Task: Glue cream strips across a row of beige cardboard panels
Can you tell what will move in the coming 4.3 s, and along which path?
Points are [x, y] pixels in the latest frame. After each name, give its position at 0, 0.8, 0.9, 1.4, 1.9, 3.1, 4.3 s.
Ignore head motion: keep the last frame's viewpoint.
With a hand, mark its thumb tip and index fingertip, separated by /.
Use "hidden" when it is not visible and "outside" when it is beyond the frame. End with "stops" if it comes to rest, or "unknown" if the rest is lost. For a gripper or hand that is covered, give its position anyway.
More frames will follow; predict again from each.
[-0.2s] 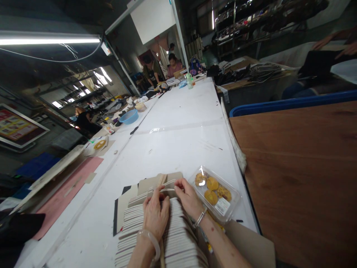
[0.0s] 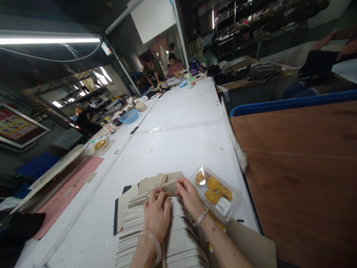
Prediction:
batch of beige cardboard panels: [161, 183] [157, 186] [158, 186] [152, 197] [152, 196] [149, 202] [150, 200]
left hand: [166, 198]/[171, 198] [167, 197]/[171, 205] [167, 197]/[170, 206] [164, 204]/[168, 197] [165, 207]/[170, 195] [166, 211]/[168, 196] [177, 219]/[171, 220]
right hand: [178, 181]/[174, 184] [162, 172]/[165, 170] [162, 172]/[165, 172] [163, 185]/[164, 190] [166, 189]/[162, 188] [171, 214]/[160, 193] [156, 197]/[159, 193]

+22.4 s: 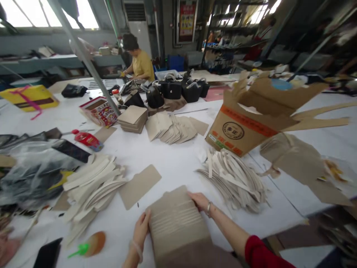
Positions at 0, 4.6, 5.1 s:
fanned pile of beige panels: [172, 128] [188, 125] [190, 124]

